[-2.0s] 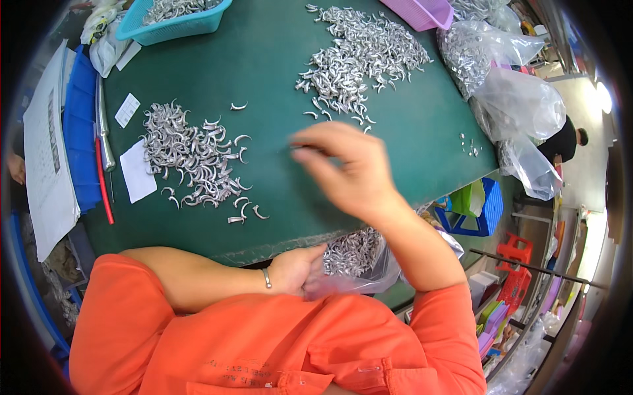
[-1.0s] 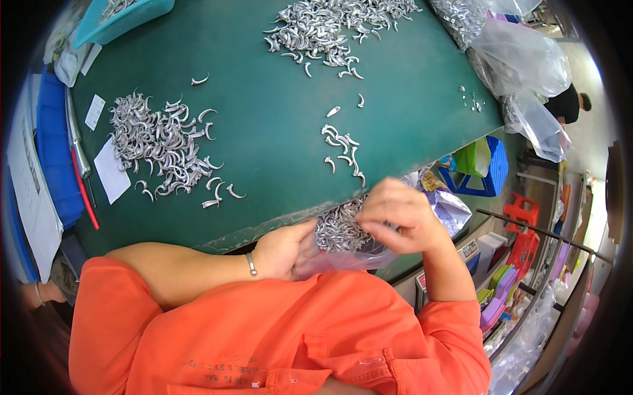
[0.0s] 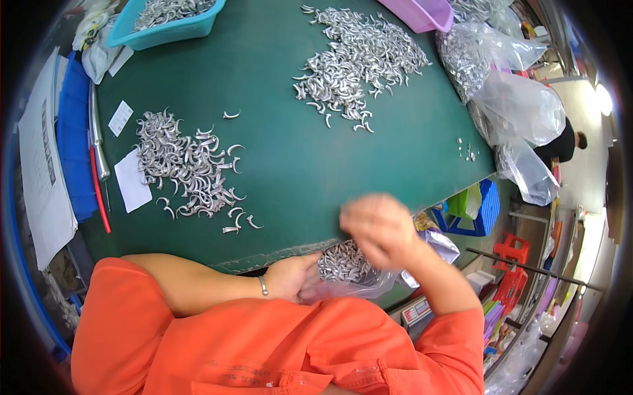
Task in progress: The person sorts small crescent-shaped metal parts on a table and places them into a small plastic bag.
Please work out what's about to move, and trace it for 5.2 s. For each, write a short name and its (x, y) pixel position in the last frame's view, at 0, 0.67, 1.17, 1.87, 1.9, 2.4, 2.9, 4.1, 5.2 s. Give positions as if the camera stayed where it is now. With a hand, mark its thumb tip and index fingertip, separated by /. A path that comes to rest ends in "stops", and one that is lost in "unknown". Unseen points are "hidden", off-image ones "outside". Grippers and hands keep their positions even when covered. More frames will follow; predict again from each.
bunch of crescent metal parts: (336, 99) (350, 167) (346, 180) stops
left hand: (322, 245)/(329, 253) (322, 246)/(320, 260) (318, 245)/(316, 257) (304, 248)/(324, 249) (305, 249)/(325, 251) (319, 240)/(318, 252) (329, 242)/(325, 260) (314, 244)/(301, 265) (316, 246)/(309, 259)
right hand: (353, 226)/(341, 214) (365, 188)/(367, 147) (379, 214)/(385, 190) (356, 261)/(356, 245) (356, 250)/(358, 233) (354, 218)/(357, 209) (278, 12)/outside (385, 221)/(388, 214) (361, 233)/(355, 218)

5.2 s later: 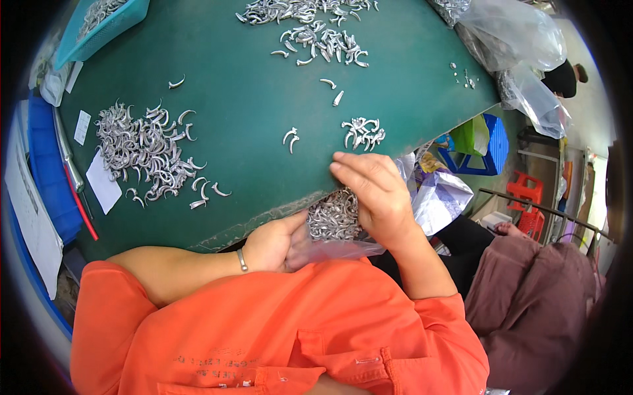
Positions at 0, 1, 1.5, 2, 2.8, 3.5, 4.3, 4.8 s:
clear plastic bag of metal parts: (336, 223) (350, 215) (345, 223) (329, 230) (348, 218) (338, 219) (350, 217) (347, 221)
bunch of crescent metal parts: (363, 133) (347, 132) (352, 153) (353, 137) (360, 131) hidden hidden hidden
bunch of crescent metal parts: (325, 43) (325, 43) (325, 43) (325, 43) (325, 43) (325, 43) (319, 106) (305, 105)
left hand: (305, 205)/(299, 221) (311, 200)/(299, 220) (307, 207)/(317, 213) (302, 208)/(320, 210) (307, 203)/(298, 223) (296, 200)/(289, 216) (309, 206)/(310, 218) (312, 205)/(319, 212)
right hand: (351, 182)/(340, 165) (375, 123)/(353, 105) (371, 185)/(373, 166) (350, 213)/(339, 199) (353, 152)/(358, 128) (297, 163)/(299, 152) (361, 106)/(337, 91) (314, 129)/(302, 117)

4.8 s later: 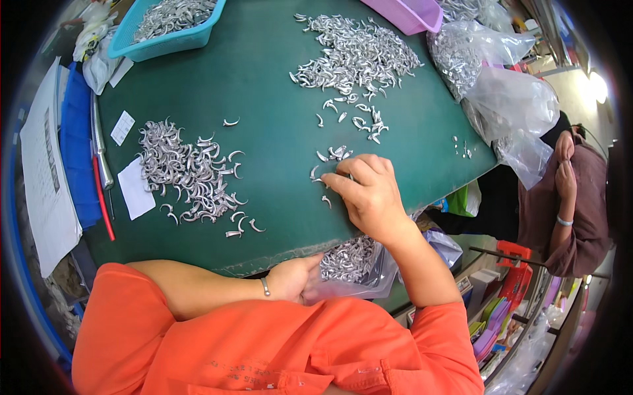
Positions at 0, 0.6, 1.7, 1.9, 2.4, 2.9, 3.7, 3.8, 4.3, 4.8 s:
bunch of crescent metal parts: (334, 164) hidden (341, 191) stops
left hand: (322, 249)/(328, 255) (327, 248)/(323, 264) (322, 247)/(316, 261) (322, 248)/(322, 258) (319, 250)/(329, 255) (321, 244)/(308, 262) (323, 246)/(305, 267) (323, 247)/(307, 266) (325, 244)/(319, 258) (322, 249)/(314, 262)
right hand: (337, 185)/(330, 173) (310, 178)/(301, 167) (377, 200)/(376, 188) (376, 203)/(374, 193) (382, 204)/(369, 195) (367, 225)/(369, 217) (378, 201)/(378, 197) (382, 200)/(383, 194) (361, 232)/(356, 221) (388, 192)/(386, 183)

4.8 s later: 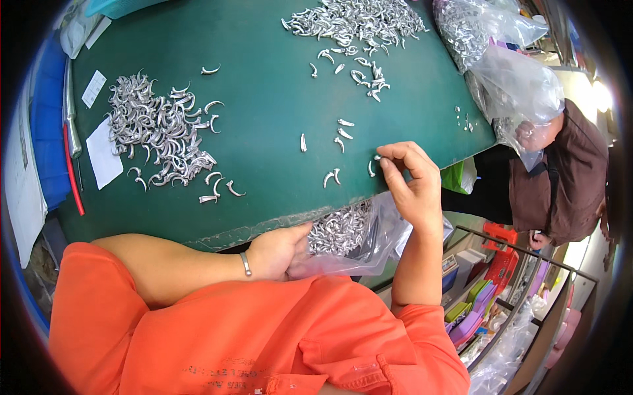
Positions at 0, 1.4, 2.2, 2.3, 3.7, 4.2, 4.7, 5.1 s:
clear plastic bag of metal parts: (346, 237) (330, 249) (348, 237) (345, 236) (342, 237) (341, 239) (339, 243) (345, 237)
bunch of crescent metal parts: (370, 79) (370, 79) (348, 146) (341, 129) stops
left hand: (310, 219)/(302, 234) (313, 213)/(313, 229) (312, 217)/(294, 238) (309, 215)/(292, 237) stops
right hand: (387, 159)/(384, 148) (349, 225)/(332, 228) (389, 142)/(373, 123) (403, 142)/(388, 121) (370, 197)/(369, 183) (351, 180)/(357, 157) (350, 194)/(346, 179) (386, 164)/(383, 151)

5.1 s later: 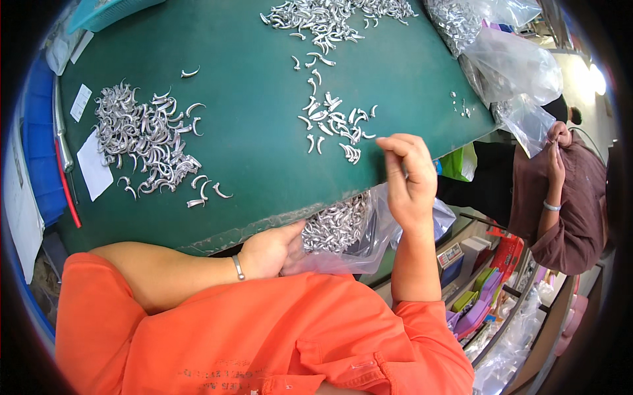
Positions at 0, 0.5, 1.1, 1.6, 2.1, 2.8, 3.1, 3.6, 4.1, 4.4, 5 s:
clear plastic bag of metal parts: (340, 233) (334, 236) (339, 233) (339, 232) (331, 238) (351, 229) (351, 228) (343, 232) (336, 221) (333, 219) (335, 211)
left hand: (303, 214)/(283, 240) (302, 213)/(283, 241) (302, 213)/(283, 242) (301, 213)/(282, 239) (302, 213)/(291, 229) (310, 212)/(298, 232) (310, 211)/(316, 222) (303, 212)/(290, 233) (288, 208)/(275, 227) (283, 208)/(269, 228) (279, 198)/(267, 222)
right hand: (379, 155)/(374, 142) (351, 188)/(344, 173) (372, 149)/(370, 142) (365, 162)/(366, 152) (351, 212)/(349, 199) (303, 71)/(298, 56) (331, 23)/(301, 3) (381, 115)/(376, 106) (366, 129)/(373, 124) (399, 147)/(404, 136) (473, 123)/(491, 113)

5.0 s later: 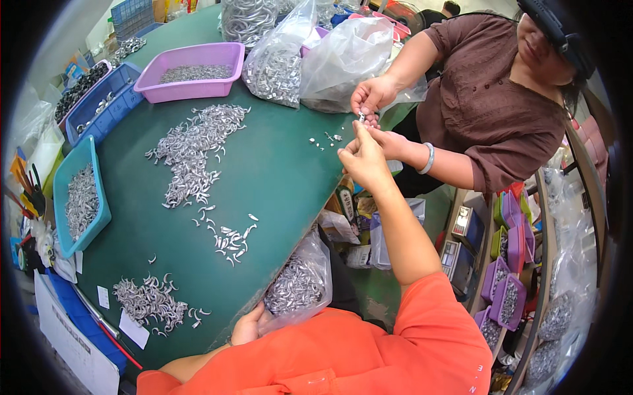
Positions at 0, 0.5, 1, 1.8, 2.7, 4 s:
clear plastic bag of metal parts: (299, 283) (317, 285) (303, 290) (301, 293) (299, 294) (300, 299)
left hand: (258, 298)/(257, 317) (285, 293)/(291, 304) (273, 297)/(270, 317) (271, 301)/(267, 325) (270, 301)/(268, 321) (274, 301)/(270, 319)
right hand: (337, 150)/(351, 123) (105, 181)/(103, 175) (281, 225)/(265, 223) (296, 245)/(291, 240) (275, 253)/(270, 249) (285, 265)/(277, 260)

